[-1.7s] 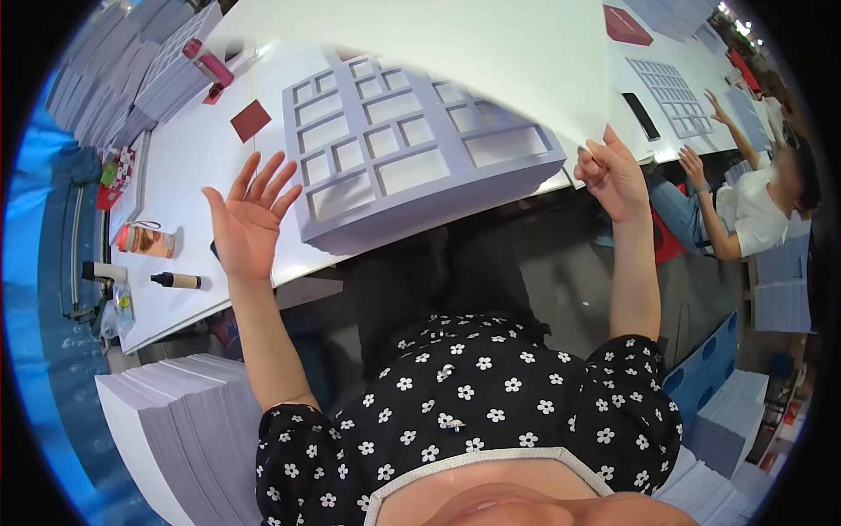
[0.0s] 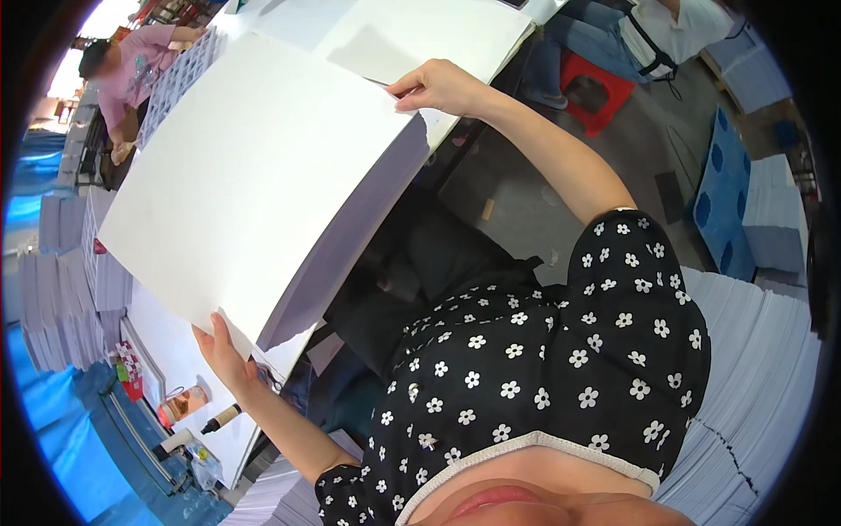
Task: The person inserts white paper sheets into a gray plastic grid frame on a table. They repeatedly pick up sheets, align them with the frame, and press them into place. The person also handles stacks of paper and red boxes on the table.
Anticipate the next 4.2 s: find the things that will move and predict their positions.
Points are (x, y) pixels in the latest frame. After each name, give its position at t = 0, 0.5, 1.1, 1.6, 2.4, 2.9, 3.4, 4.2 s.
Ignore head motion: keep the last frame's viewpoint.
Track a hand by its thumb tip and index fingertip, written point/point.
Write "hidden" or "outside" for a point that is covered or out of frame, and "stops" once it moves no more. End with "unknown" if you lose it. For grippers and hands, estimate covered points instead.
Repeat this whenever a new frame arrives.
white paper sheet: (250, 178) (257, 198) (255, 210) (268, 208) (266, 216) (278, 200) (275, 186) (277, 198)
left hand: (215, 313)/(199, 300) (222, 307)/(209, 295) (226, 305)/(216, 293) (235, 299)/(222, 288) (237, 304)/(223, 289) (242, 309)/(227, 295) (239, 310)/(223, 296) (246, 310)/(227, 294)
right hand: (401, 107)/(390, 92) (400, 136)/(380, 93) (407, 183)/(366, 156) (381, 232)/(329, 215) (377, 226)/(329, 214) (376, 237)/(330, 210) (333, 133)/(329, 101) (268, 92)/(274, 61)

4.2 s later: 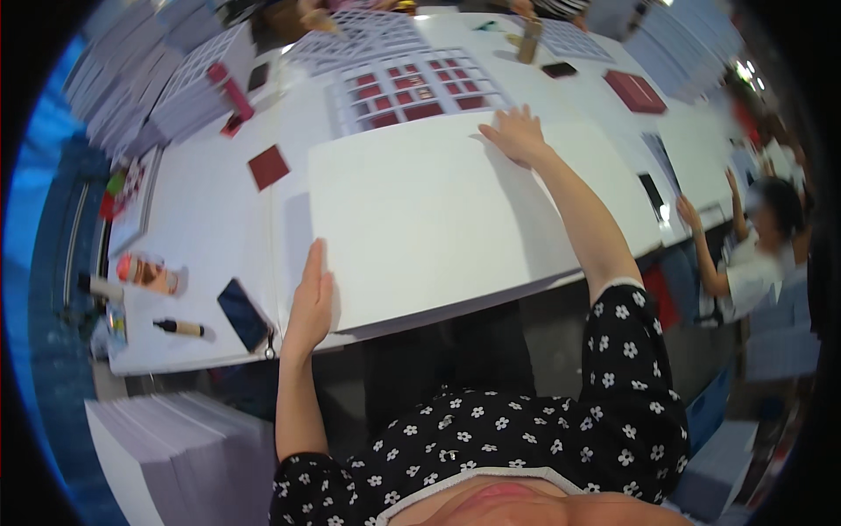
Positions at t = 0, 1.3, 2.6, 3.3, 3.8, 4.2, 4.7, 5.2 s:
white paper sheet: (427, 217) (426, 220) (439, 216) (404, 231) (418, 230) (426, 234) (410, 218) (420, 248)
thick stack of gray grid frames and sheets: (447, 310) (447, 310) (447, 310) (447, 310) (447, 310) (447, 310) (419, 296) (435, 323)
left hand: (326, 274)/(317, 244) (337, 269)/(328, 243) (323, 205)/(309, 183) (328, 312)/(307, 278) (302, 306)/(298, 278) (300, 304)/(292, 276) (278, 289)/(299, 285) (302, 314)/(325, 311)
right hand: (481, 132)/(500, 114) (415, 127)/(435, 111) (524, 115)/(533, 115) (510, 230)/(519, 192) (437, 315)/(458, 268) (548, 267)/(547, 254) (556, 212)/(528, 215) (547, 226)/(528, 224)

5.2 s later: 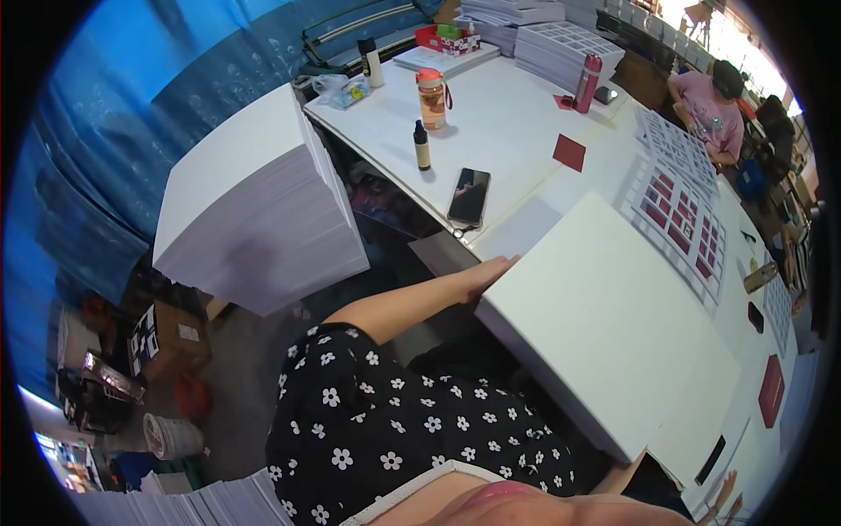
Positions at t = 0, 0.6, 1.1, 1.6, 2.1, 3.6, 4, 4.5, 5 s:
white paper sheet: (618, 322) (606, 321) (353, 62) (177, 108) (174, 126) hidden hidden hidden hidden
thick stack of gray grid frames and sheets: (559, 375) (545, 376) (334, 170) (205, 162) (204, 162) hidden hidden hidden hidden
gray grid frame: (679, 224) (679, 224) (679, 224) (679, 224) (679, 224) (679, 224) (658, 255) (606, 257) (555, 291)
left hand: (524, 259)/(527, 277) (506, 240)/(534, 257) (197, 127)/(225, 112) (125, 209)/(127, 200) (134, 225)/(143, 217) (482, 289)/(497, 276) (433, 291)/(453, 276) (438, 208)/(450, 211) (426, 191)/(439, 198)
right hand: (671, 404)/(661, 391) (667, 405)/(657, 390) (653, 109)/(616, 95) (311, 41)/(300, 50) (274, 74)/(273, 90) (643, 299)/(673, 263) (647, 315)/(662, 268) (565, 330)/(594, 284) (532, 354)/(579, 338)

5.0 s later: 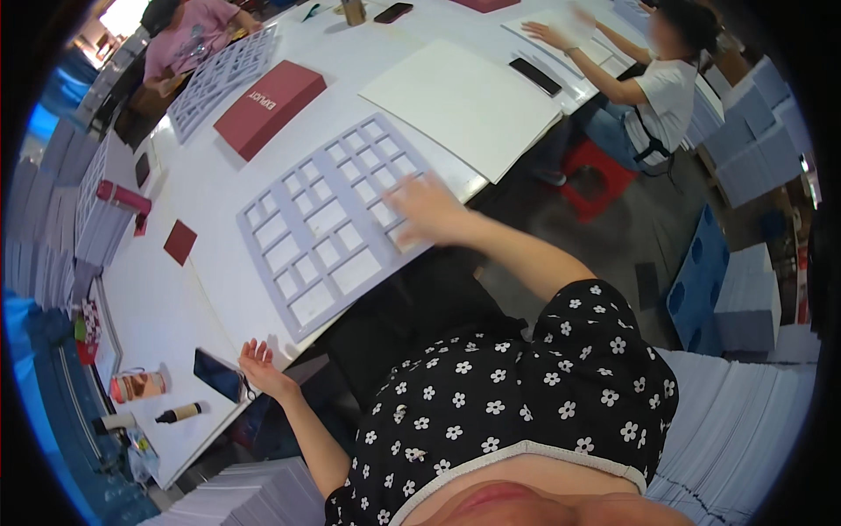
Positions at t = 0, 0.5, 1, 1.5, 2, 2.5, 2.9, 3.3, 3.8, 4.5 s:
white paper sheet: (460, 105) (448, 104) (460, 88) (506, 108) (510, 120) (509, 107) (534, 44) (370, 95) (324, 199) (297, 222)
left hand: (241, 358)/(246, 343) (260, 334)/(263, 323) (263, 344)/(263, 334) (249, 339)/(250, 328) (240, 337)/(241, 328) (241, 348)/(240, 338) (231, 336)/(230, 324) (209, 316)/(223, 294) (246, 324)/(225, 302) (250, 328)/(234, 314)
right hand: (402, 243)/(387, 194) (482, 168)/(487, 162) (504, 141)/(504, 142) (534, 160)/(539, 160) (515, 179)/(517, 177) (544, 154)/(540, 149) (545, 86)/(539, 81) (477, 161)/(467, 155) (434, 191)/(427, 186) (418, 183)/(424, 181)

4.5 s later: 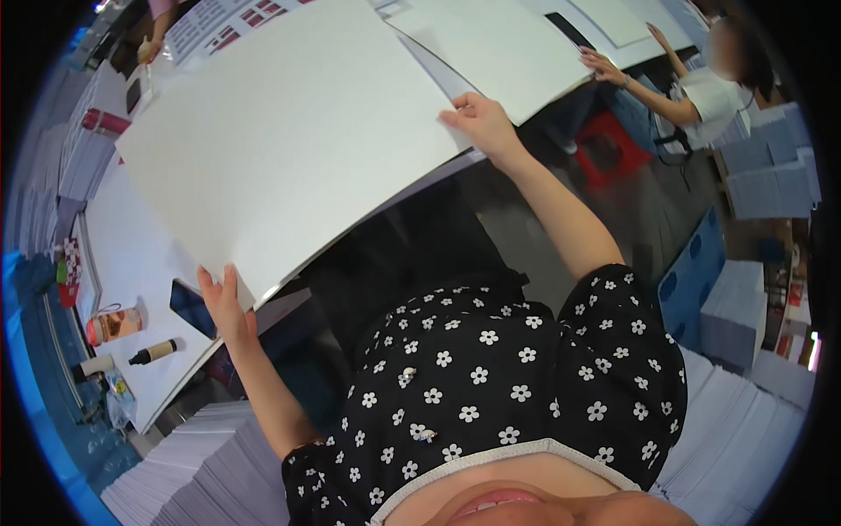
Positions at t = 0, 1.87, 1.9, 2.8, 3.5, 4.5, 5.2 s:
white paper sheet: (289, 145) (244, 130) (243, 131) (193, 142) (78, 383) (66, 304) (68, 213)
thin pile of white sheets: (493, 53) (493, 53) (493, 53) (515, 37) (535, 28) (134, 215) (145, 224)
left hand: (229, 267)/(213, 251) (199, 276)/(184, 265) (198, 273)/(185, 262) (194, 301)/(185, 296) (165, 446)/(160, 447) (144, 427)/(138, 425) (132, 376)/(122, 371)
right hand: (441, 116)/(448, 115) (467, 76)/(457, 78) (486, 84)/(479, 83) (569, 83)/(563, 74) (610, 114)/(603, 103) (172, 234)/(183, 230) (260, 74)/(260, 73)

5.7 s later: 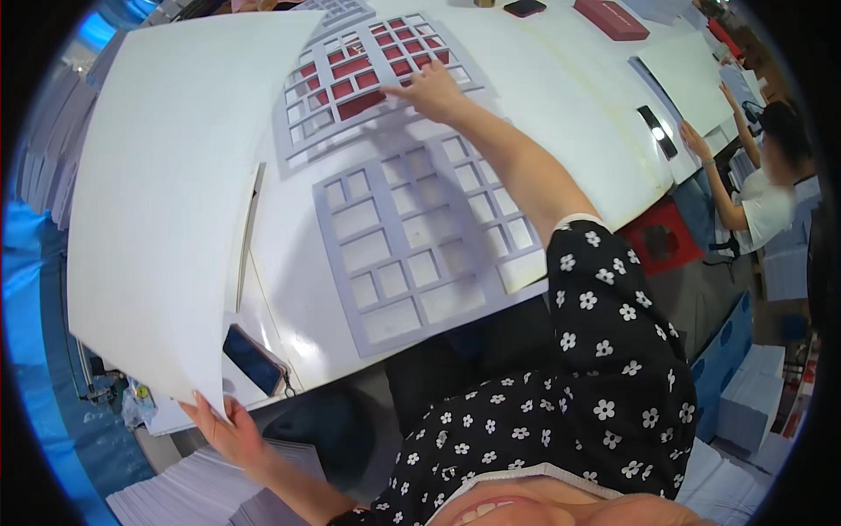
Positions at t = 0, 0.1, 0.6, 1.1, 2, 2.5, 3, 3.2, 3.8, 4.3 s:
white paper sheet: (171, 191) (194, 192) (409, 237) (361, 227) (372, 228) (374, 228) (376, 224) (375, 228) (370, 233) (376, 236)
gray grid frame: (374, 72) (381, 102) (381, 102) (381, 102) (381, 102) (381, 102) (381, 102) (381, 102) hidden hidden
left hand: (198, 396)/(182, 386) (205, 388)/(186, 379) (307, 333)/(285, 311) (287, 315)/(271, 296) (294, 311)/(278, 294) (296, 313)/(279, 295) (295, 310)/(279, 293) (297, 311)/(281, 294) (300, 308)/(283, 292) (305, 306)/(288, 291)
right hand: (409, 101)/(396, 92) (410, 85)/(400, 63) (554, 213)/(551, 196) (496, 222)/(493, 197) (499, 223)/(498, 200) (497, 229)/(496, 204) (497, 230)/(497, 208) (497, 230)/(497, 208) (492, 283)/(489, 249) (487, 282)/(486, 248)

